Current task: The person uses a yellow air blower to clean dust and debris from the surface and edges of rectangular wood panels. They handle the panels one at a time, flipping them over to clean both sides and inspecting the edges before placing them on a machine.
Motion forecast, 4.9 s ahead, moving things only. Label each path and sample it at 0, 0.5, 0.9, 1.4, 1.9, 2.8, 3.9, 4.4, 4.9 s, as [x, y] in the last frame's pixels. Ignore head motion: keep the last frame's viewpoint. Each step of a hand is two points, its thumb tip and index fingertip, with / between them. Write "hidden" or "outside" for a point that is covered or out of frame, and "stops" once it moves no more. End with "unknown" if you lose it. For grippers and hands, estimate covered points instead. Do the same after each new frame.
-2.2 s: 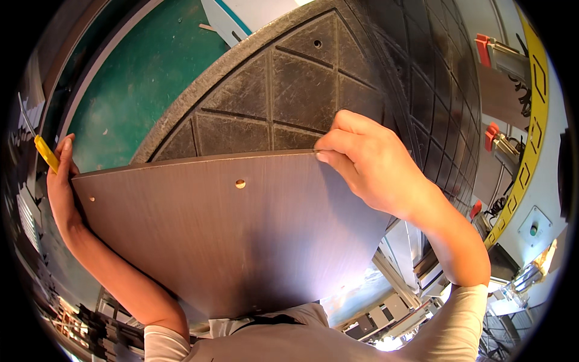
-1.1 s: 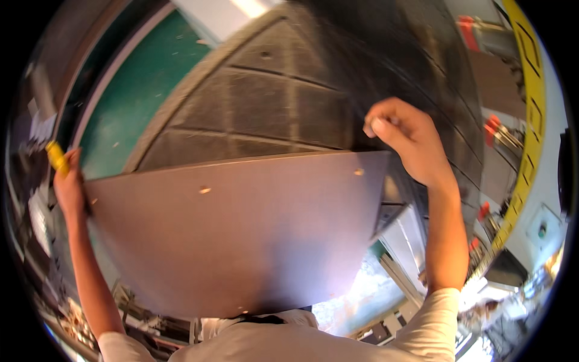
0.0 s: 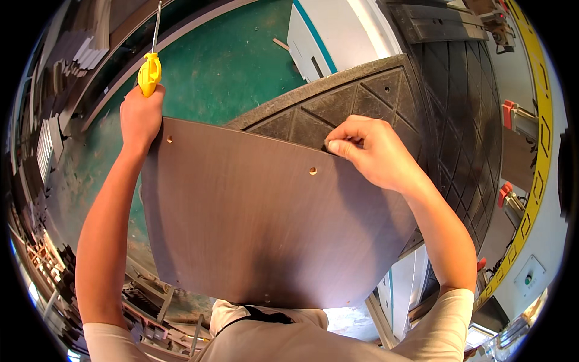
brown wood panel: [271, 222] [272, 223] [267, 194] [283, 197] [296, 203] [293, 234] [295, 240] [287, 221] [282, 219]
yellow air blower gun: [149, 74] [149, 70] [137, 54] [269, 45] [332, 104] [408, 169] [408, 172] [418, 161] [419, 161]
small metal scraper blade: [327, 148] [407, 192] [383, 309] [312, 321] [328, 307] [326, 292] [299, 315] [288, 305] [288, 303]
left hand: [159, 84]/[154, 96] [158, 81]/[149, 90] [153, 64]/[142, 68] [270, 68]/[259, 46] [323, 139]/[313, 104] [399, 168]/[410, 165] [400, 169]/[411, 164] [408, 162]/[414, 152] [410, 163]/[415, 149]
right hand: [334, 146]/[333, 144] [390, 182]/[390, 180] [395, 299]/[391, 296] [328, 317]/[327, 312] [348, 301]/[344, 295] [337, 291]/[335, 285] [321, 303]/[316, 301] [287, 308]/[287, 303] [288, 306]/[288, 303]

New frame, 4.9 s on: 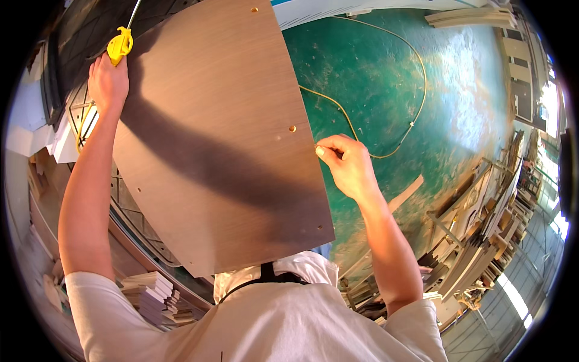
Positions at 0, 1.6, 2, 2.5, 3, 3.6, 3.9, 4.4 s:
small metal scraper blade: [318, 148] [319, 159] [315, 138] [320, 160] [320, 132] [326, 162] [319, 152] [315, 146]
right hand: [320, 149]/[320, 147] [322, 156]/[321, 154] [320, 135]/[320, 134] [322, 157]/[322, 156] [322, 133]/[322, 133] [325, 165]/[325, 163] [321, 155]/[319, 152] [317, 152]/[318, 150]

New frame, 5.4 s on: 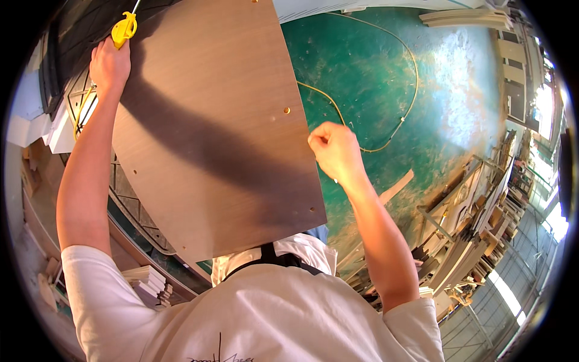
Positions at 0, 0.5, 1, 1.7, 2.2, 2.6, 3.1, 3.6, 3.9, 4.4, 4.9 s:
brown wood panel: [213, 124] [212, 121] [211, 118] [213, 118] [208, 122] [206, 122] [206, 117] stops
small metal scraper blade: [322, 163] [330, 189] [319, 165] [325, 173] [319, 157] [321, 187] [319, 168] [322, 187] [329, 192] [328, 181] [325, 205]
right hand: [313, 137]/[314, 140] [330, 191]/[329, 188] [321, 166]/[321, 164] [326, 175]/[326, 172] [320, 158]/[320, 155] [323, 187]/[323, 186] [322, 169]/[321, 166] [324, 188]/[325, 187] [331, 194]/[331, 191] [328, 183]/[328, 180] [328, 205]/[328, 203]

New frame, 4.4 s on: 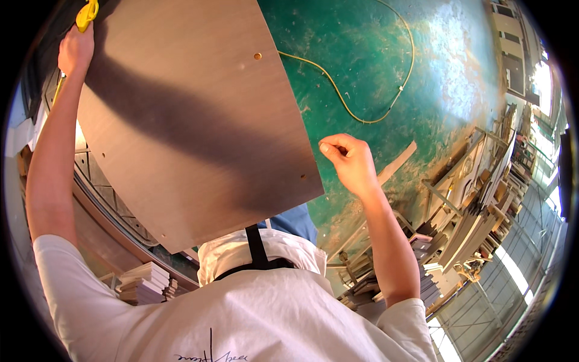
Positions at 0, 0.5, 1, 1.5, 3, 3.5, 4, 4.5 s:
brown wood panel: [184, 92] [183, 91] [183, 91] [184, 90] [191, 107] [174, 107] [177, 103] [185, 123]
yellow air blower gun: [87, 14] [86, 15] [87, 13] [87, 16] [81, 49] [128, 236] [149, 232] [193, 238]
small metal scraper blade: [321, 145] [321, 173] [319, 155] [322, 176] [363, 214] [359, 183] [347, 196] [324, 193]
left hand: [91, 20]/[80, 27] [91, 20]/[80, 26] [91, 20]/[80, 27] [92, 20]/[80, 27] [79, 65]/[70, 67] [138, 228]/[135, 231] [161, 227]/[167, 230] [204, 246]/[192, 243]
right hand: [322, 147]/[322, 144] [324, 174]/[324, 172] [320, 158]/[321, 154] [324, 175]/[325, 173] [360, 213]/[361, 208] [357, 179]/[354, 173] [340, 183]/[335, 179] [336, 177]/[331, 171]

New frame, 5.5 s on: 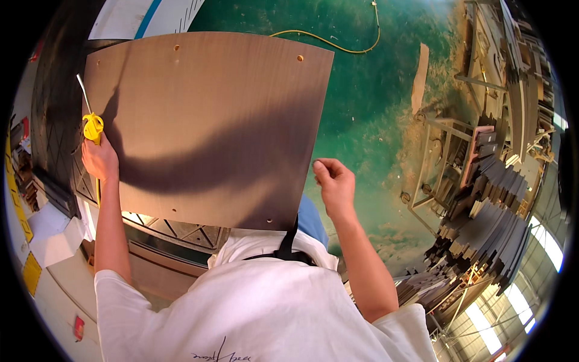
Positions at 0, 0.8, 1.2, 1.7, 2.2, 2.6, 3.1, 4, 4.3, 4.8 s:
brown wood panel: [204, 131] [204, 126] [204, 125] [204, 123] [204, 121] [204, 123] [203, 120] [190, 126] [188, 123] [190, 115]
yellow air blower gun: [92, 128] [93, 122] [94, 120] [96, 119] [96, 118] [96, 120] [95, 115] [199, 236] [237, 225] [281, 196]
small metal scraper blade: [317, 169] [312, 177] [317, 171] [305, 188] [319, 139] [327, 137] [310, 157] [309, 80] [306, 22] hidden
left hand: [101, 129]/[93, 137] [101, 126]/[93, 135] [101, 124]/[93, 133] [103, 124]/[95, 132] [103, 123]/[95, 131] [103, 124]/[95, 132] [103, 120]/[94, 128] [206, 234]/[205, 235] [246, 217]/[254, 219] [280, 186]/[294, 183]
right hand: [318, 161]/[316, 162] [312, 177]/[311, 176] [316, 170]/[316, 168] [304, 186]/[304, 187] [319, 138]/[317, 135] [324, 129]/[323, 127] [312, 155]/[312, 155] [397, 129]/[398, 126] [320, 2]/outside unknown

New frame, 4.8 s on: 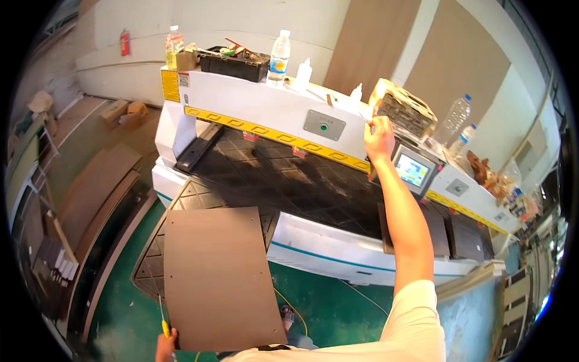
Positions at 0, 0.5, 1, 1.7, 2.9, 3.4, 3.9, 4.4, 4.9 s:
brown wood panel: [220, 279] [223, 264] [253, 233] [241, 238] [238, 238] [246, 235] [256, 219] [259, 214] [267, 189]
yellow air blower gun: [166, 328] [241, 337] [278, 277] [317, 227] [303, 260] [349, 260] [280, 257] [282, 191] [301, 182]
left hand: [173, 329]/[175, 337] [250, 327]/[255, 339] [293, 272]/[294, 284] [241, 287]/[218, 268] [244, 286]/[219, 268] [249, 288]/[227, 266] [252, 266]/[229, 242] [252, 263]/[237, 236] [261, 232]/[249, 205]
right hand: [364, 124]/[367, 124] [333, 138]/[333, 134] [293, 299]/[291, 271] [313, 230]/[311, 232] [313, 253]/[312, 246] [356, 266]/[353, 259] [288, 265]/[284, 257] [278, 198]/[280, 201] [300, 192]/[300, 193]

